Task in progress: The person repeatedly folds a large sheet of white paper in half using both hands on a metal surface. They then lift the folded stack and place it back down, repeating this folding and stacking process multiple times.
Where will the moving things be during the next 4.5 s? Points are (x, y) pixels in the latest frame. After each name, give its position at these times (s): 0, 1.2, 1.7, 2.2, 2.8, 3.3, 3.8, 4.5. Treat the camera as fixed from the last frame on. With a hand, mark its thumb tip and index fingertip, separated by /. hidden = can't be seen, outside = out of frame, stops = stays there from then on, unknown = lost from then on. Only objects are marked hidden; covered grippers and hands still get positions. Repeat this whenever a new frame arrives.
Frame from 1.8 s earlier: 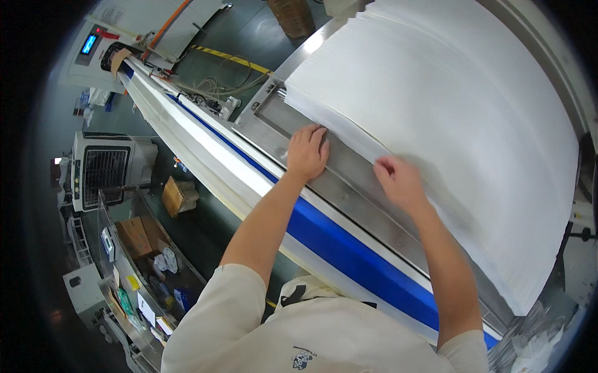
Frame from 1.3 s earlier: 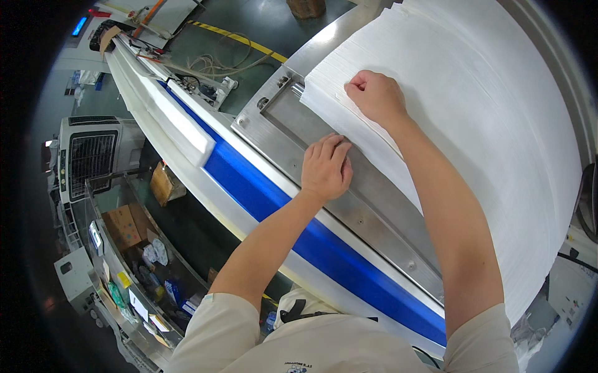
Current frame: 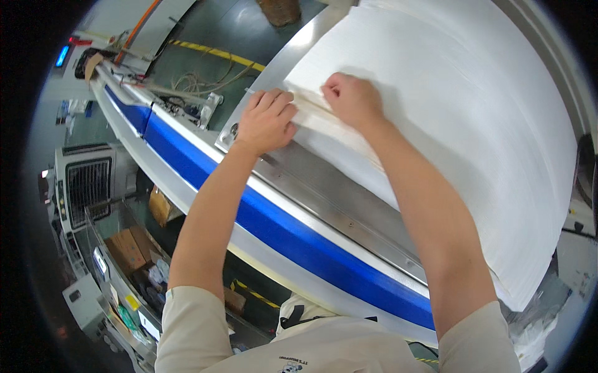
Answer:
bundle of folded white paper: (372, 160) (410, 244) (421, 241) (375, 298) (360, 284) (382, 291) (330, 266) (330, 266)
left hand: (285, 122)/(291, 106) (221, 94)/(224, 92) (217, 100)/(231, 92) (185, 187)/(192, 183) (203, 167)/(200, 160) (420, 276)/(425, 273) (311, 172)/(310, 161) (317, 162)/(321, 150)
right hand: (321, 93)/(326, 94) (508, 306)/(510, 302) (519, 319)/(522, 313) (491, 345)/(491, 341) (475, 349)/(476, 351) (453, 343)/(454, 333) (445, 319)/(449, 319) (320, 98)/(325, 95)

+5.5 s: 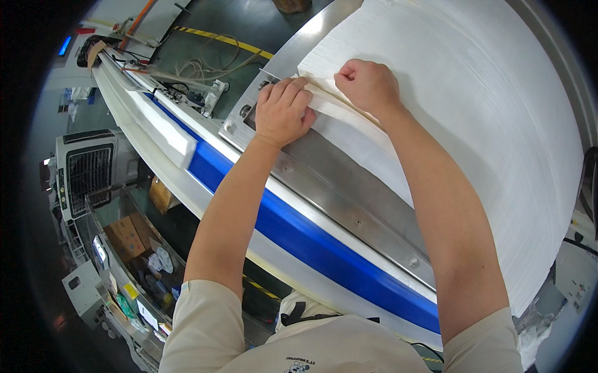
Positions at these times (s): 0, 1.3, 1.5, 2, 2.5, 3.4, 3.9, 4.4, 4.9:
bundle of folded white paper: (381, 142) (439, 231) (448, 245) (437, 249) (447, 277) (345, 271) (405, 301) (379, 286) (379, 286)
left hand: (306, 106)/(310, 94) (271, 95)/(283, 89) (250, 79)/(252, 78) (216, 75)/(222, 68) (206, 94)/(224, 89) (198, 152)/(192, 152) (401, 266)/(408, 261) (392, 230)/(396, 222) (320, 148)/(323, 134)
right hand: (342, 77)/(344, 77) (501, 280)/(492, 286) (509, 292)/(501, 298) (502, 315)/(505, 309) (511, 340)/(514, 334) (470, 355)/(470, 356) (455, 347)/(455, 343) (444, 339)/(444, 336) (443, 245)/(443, 243)

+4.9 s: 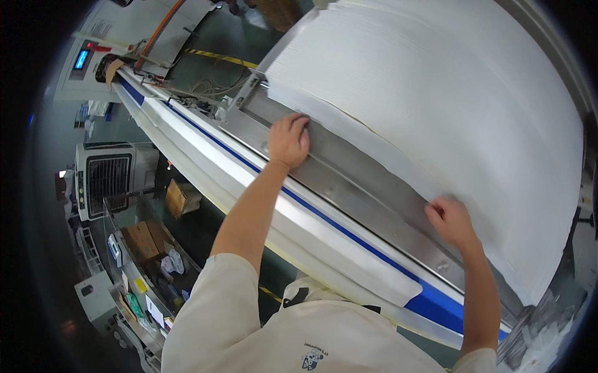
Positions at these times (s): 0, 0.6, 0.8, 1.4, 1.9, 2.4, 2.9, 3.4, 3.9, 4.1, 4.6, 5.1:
bundle of folded white paper: hidden (349, 119) (349, 119) (345, 112) (346, 111) (372, 133) (445, 197) (458, 215) (405, 159) (386, 143) (339, 121) (400, 166)
left hand: (304, 129)/(305, 117) (315, 136)/(315, 120) (311, 129)/(310, 110) (290, 91)/(292, 72) (291, 91)/(294, 73) (283, 104)/(287, 92) (265, 91)/(271, 88) (240, 96)/(246, 87) (277, 101)/(280, 83) (282, 99)/(286, 81) (284, 102)/(291, 83) (268, 113)/(278, 97)
right hand: (431, 210)/(432, 211) (311, 72)/(318, 73) (314, 70)/(320, 71) (318, 69)/(322, 70) (318, 68)/(323, 69) (316, 87)/(321, 89) (506, 250)/(499, 261) (524, 289)/(525, 287) (531, 255)/(530, 251) (482, 189)/(482, 182) (312, 82)/(318, 82) (345, 128)/(359, 134)

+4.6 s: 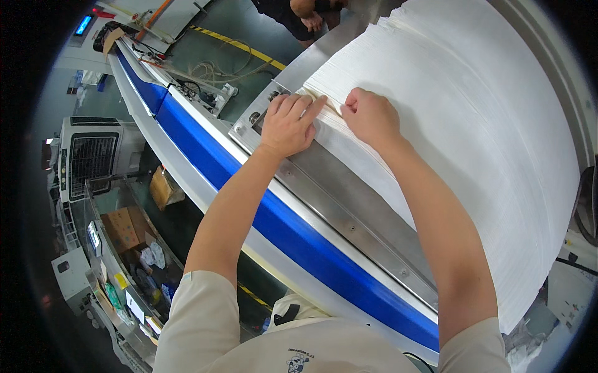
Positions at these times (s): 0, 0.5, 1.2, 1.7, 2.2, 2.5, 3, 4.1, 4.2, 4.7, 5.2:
bundle of folded white paper: (383, 173) (422, 217) (466, 276) (464, 271) (458, 310) (401, 318) (374, 296) (335, 272) stops
left hand: (309, 121)/(323, 102) (286, 129)/(301, 112) (257, 81)/(255, 79) (253, 88)/(253, 86) (211, 105)/(226, 104) (200, 170)/(208, 169) (208, 150)/(204, 142) (321, 146)/(323, 132) (322, 152)/(325, 137) (330, 159)/(335, 144) (322, 124)/(327, 101)
right hand: (347, 107)/(352, 107) (375, 168)/(384, 173) (502, 314)/(495, 323) (495, 333)/(496, 328) (495, 360)/(498, 354) (471, 368)/(470, 364) (457, 371)/(457, 371) (451, 308)/(451, 307) (441, 270)/(442, 268) (345, 98)/(351, 97) (348, 91)/(353, 93)

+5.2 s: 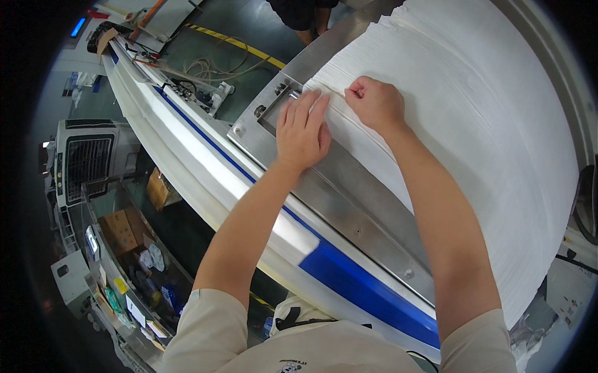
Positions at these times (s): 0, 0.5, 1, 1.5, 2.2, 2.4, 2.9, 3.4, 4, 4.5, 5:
bundle of folded white paper: (385, 163) (396, 168) (437, 233) (412, 204) (401, 199) (408, 217) (425, 242) (416, 260) (419, 269) (363, 305) (331, 279)
left hand: (323, 126)/(329, 103) (314, 126)/(323, 113) (299, 116)/(307, 114) (299, 116)/(315, 100) (299, 125)/(312, 118) (283, 124)/(303, 113) (260, 90)/(267, 85) (230, 87)/(237, 79) (224, 93)/(241, 88) (197, 179)/(201, 178) (182, 160)/(178, 155)
right hand: (350, 91)/(355, 93) (350, 98)/(354, 98) (478, 270)/(471, 274) (481, 266)/(478, 268) (389, 193)/(397, 181) (371, 174)/(380, 174) (496, 299)/(488, 306) (494, 326)/(495, 323) (502, 351)/(504, 346) (465, 368)/(466, 363) (458, 363)/(458, 364)

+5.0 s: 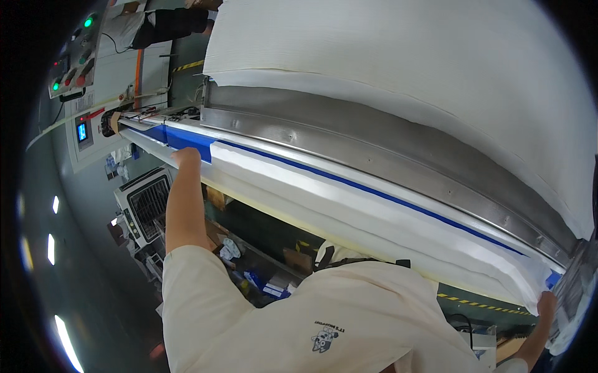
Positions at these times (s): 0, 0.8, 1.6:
bundle of folded white paper: (364, 210) (371, 202) (270, 175)
left hand: (192, 158)/(190, 157) (245, 129)/(244, 124) (383, 233)/(394, 217)
right hand: (543, 297)/(542, 299) (507, 280)/(510, 272) (396, 235)/(407, 227)

